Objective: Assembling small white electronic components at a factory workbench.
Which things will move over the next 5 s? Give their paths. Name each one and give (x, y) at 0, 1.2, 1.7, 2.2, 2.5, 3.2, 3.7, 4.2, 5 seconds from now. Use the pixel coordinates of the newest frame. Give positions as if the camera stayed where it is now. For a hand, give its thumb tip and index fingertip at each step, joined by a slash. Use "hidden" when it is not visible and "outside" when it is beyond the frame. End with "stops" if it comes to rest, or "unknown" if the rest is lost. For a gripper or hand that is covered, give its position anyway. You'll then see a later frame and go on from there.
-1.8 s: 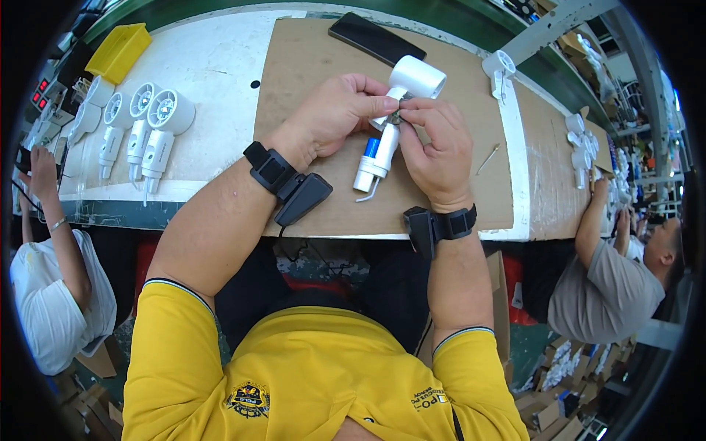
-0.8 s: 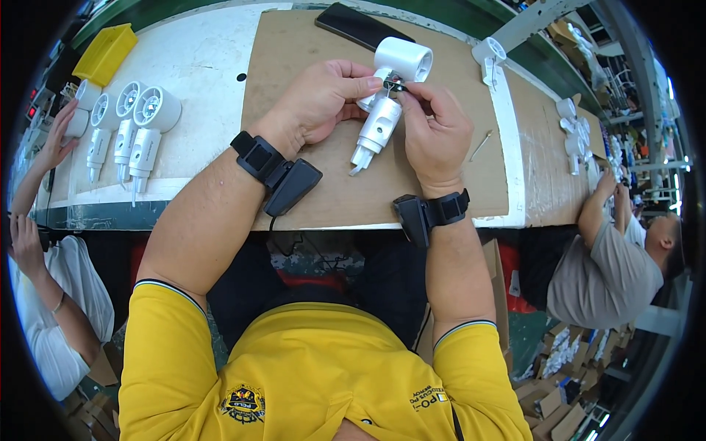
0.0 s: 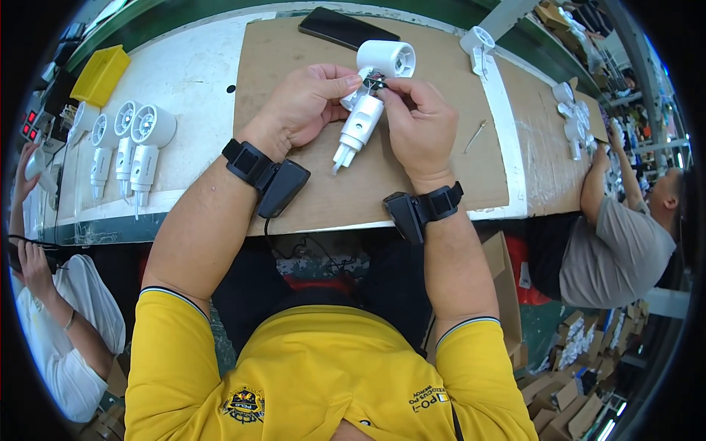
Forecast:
white handheld fan with blue battery: (372, 95) (370, 93) (381, 84) (392, 80) (398, 80) (402, 76) (403, 76) (383, 86) (370, 94)
left hand: (357, 76)/(364, 78) (362, 81)/(363, 76) (385, 83)/(377, 64) (406, 87)/(383, 69) (411, 88)/(388, 69) (407, 85)/(380, 64) (406, 87)/(383, 66) (373, 80)/(381, 61) (358, 71)/(363, 56)
right hand: (387, 92)/(390, 83) (385, 90)/(385, 79) (397, 83)/(395, 76) (414, 84)/(405, 75) (423, 85)/(414, 77) (420, 81)/(410, 75) (417, 85)/(406, 69) (398, 83)/(402, 76) (379, 89)/(379, 84)

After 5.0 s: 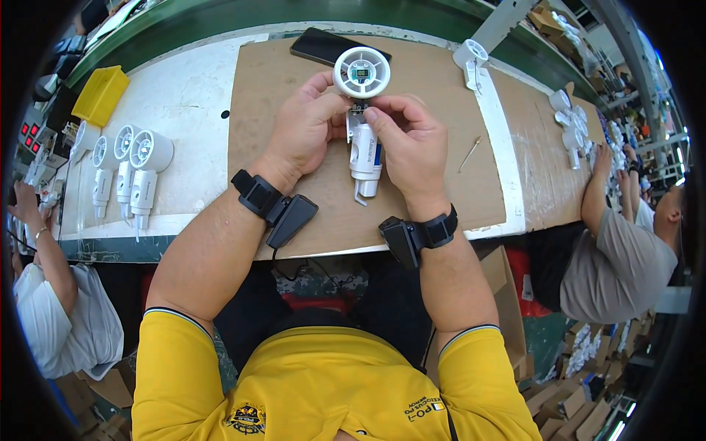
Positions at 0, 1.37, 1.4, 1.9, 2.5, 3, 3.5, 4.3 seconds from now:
white handheld fan with blue battery: (362, 117) (349, 106) (348, 105) (354, 108) (367, 104) (379, 103) (372, 105) (354, 109)
left hand: (349, 94)/(355, 78) (341, 100)/(352, 77) (338, 98)/(351, 76) (340, 96)/(361, 76) (372, 103)/(353, 65) (389, 111)/(353, 63) (375, 104)/(355, 66) (341, 97)/(362, 73)
right hand: (371, 112)/(370, 106) (422, 111)/(420, 105) (444, 116)/(442, 111) (474, 147)/(472, 139) (382, 107)/(378, 101) (407, 106)/(397, 101) (389, 106)/(388, 103) (473, 137)/(472, 123)

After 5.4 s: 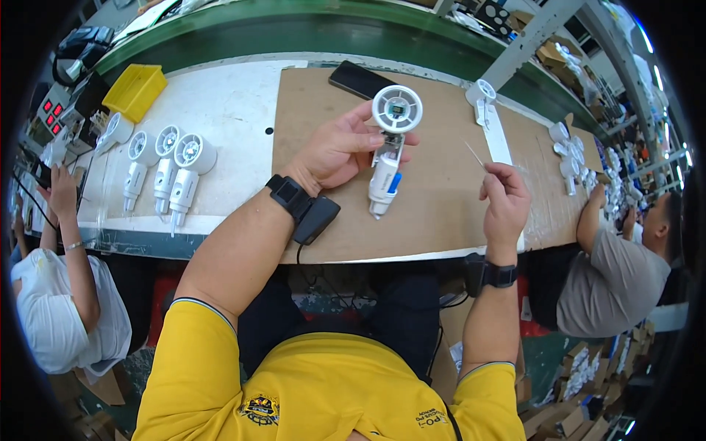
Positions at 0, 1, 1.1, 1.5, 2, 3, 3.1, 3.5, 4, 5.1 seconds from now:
white handheld fan with blue battery: (390, 147) (392, 153) (393, 153) (393, 155) (395, 155) (396, 149) (396, 149) (399, 148) (408, 152) (401, 143)
thin metal pick tool: (479, 159) (424, 147) (424, 147) (422, 148) (416, 164) (452, 163) (454, 161) (460, 153) stops
left hand: (386, 136)/(400, 108) (388, 137)/(399, 114) (388, 138)/(399, 115) (390, 141)/(400, 117) (389, 141)/(401, 119) (394, 140)/(398, 109) (393, 141)/(395, 110) (400, 147)/(400, 118) (415, 158)/(398, 123) (397, 140)/(400, 119)
right hand: (487, 176)/(483, 171) (439, 156)/(435, 147) (438, 155)/(435, 147) (436, 158)/(433, 148) (422, 178)/(420, 168) (464, 168)/(462, 158) (446, 164)/(446, 157) (413, 149)/(413, 145) (428, 153)/(418, 150) (407, 155)/(414, 142)

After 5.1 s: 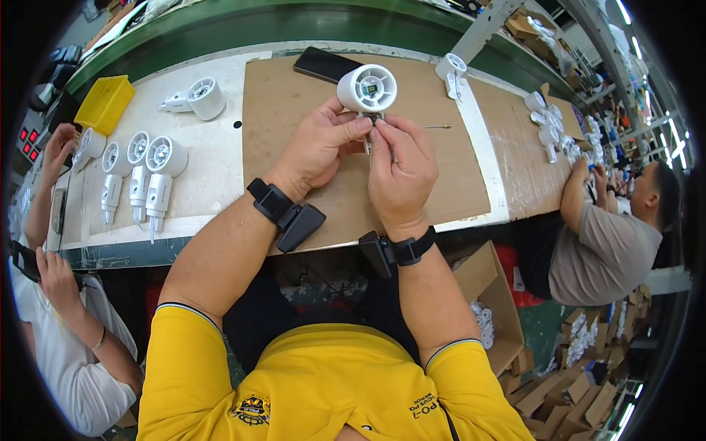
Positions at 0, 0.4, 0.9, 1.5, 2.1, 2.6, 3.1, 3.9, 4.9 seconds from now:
white handheld fan with blue battery: (372, 121) (367, 116) (374, 119) (370, 121) (370, 122) (371, 124) (368, 123) (363, 111) (203, 187)
left hand: (367, 119)/(369, 98) (364, 115)/(361, 91) (372, 124)/(365, 93) (375, 128)/(361, 91) (378, 131)/(360, 83) (381, 138)/(361, 85) (383, 137)/(360, 89) (377, 137)/(381, 115) (212, 204)/(195, 189)
right hand: (379, 133)/(385, 119) (374, 153)/(389, 126) (383, 157)/(391, 124) (388, 136)/(399, 117) (373, 149)/(398, 117) (367, 143)/(392, 111) (365, 144)/(379, 113) (362, 148)/(376, 135) (215, 109)/(221, 77)

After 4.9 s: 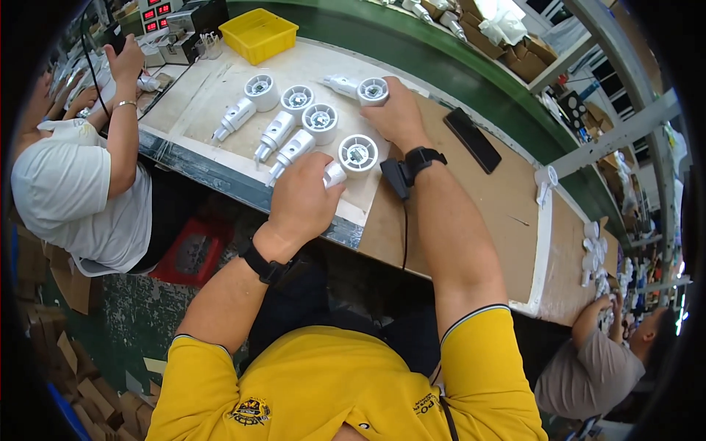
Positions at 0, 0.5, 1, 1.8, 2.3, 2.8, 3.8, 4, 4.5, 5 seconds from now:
white handheld fan with blue battery: (341, 168) (339, 149) stops
white handheld fan: (357, 89) (493, 156) (502, 222) (471, 221) (460, 221) (461, 224) (460, 222) stops
thin metal pick tool: (520, 220) hidden hidden hidden (533, 226) (524, 241) (502, 224) (494, 226) (487, 229) (485, 226)
left hand: (337, 185)/(330, 164) (341, 165)/(337, 142) (468, 228)/(470, 198) (457, 223)/(458, 205) (450, 220)/(452, 207) (457, 233)/(453, 206) (452, 237)/(448, 204) (449, 240)/(444, 199) stops
right hand: (365, 108)/(381, 86) (477, 172)/(499, 135) (499, 215)/(516, 175) (526, 215)/(522, 212) (543, 243)/(540, 228) (540, 246)/(541, 228) (505, 224)/(513, 212) (498, 231)/(502, 222) (484, 232)/(488, 226) (487, 226)/(490, 221)

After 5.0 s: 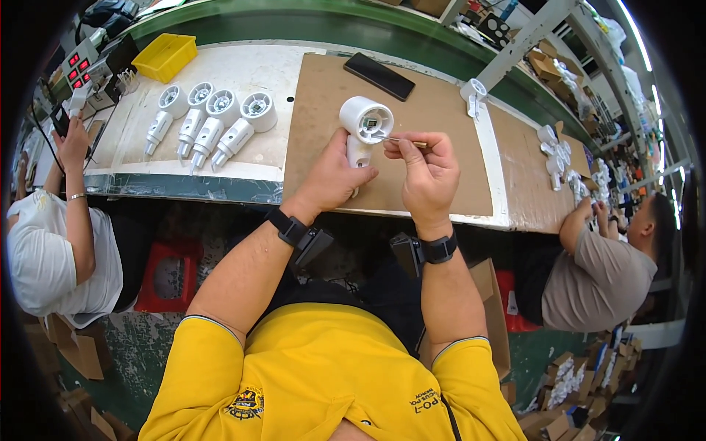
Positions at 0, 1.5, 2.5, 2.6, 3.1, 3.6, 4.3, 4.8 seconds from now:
white handheld fan: (361, 141) (352, 137) (351, 137) (355, 137) (350, 131) (313, 98) (221, 62) (228, 59)
thin metal pick tool: (399, 141) (393, 130) (375, 126) (378, 127) (432, 142) (460, 152) (454, 151) (466, 149)
left hand: (376, 169)/(365, 132) (372, 163)/(370, 140) (367, 163)/(366, 140) (371, 161)/(372, 137) (373, 145)/(369, 130) (341, 107)/(330, 98) (215, 60)/(210, 61) (284, 30)/(277, 20)
right hand: (404, 142)/(406, 136) (392, 128)/(398, 126) (375, 129)/(375, 125) (377, 133)/(378, 131) (359, 139)/(352, 133) (464, 148)/(466, 150) (464, 159)/(463, 160) (472, 159)/(471, 162)

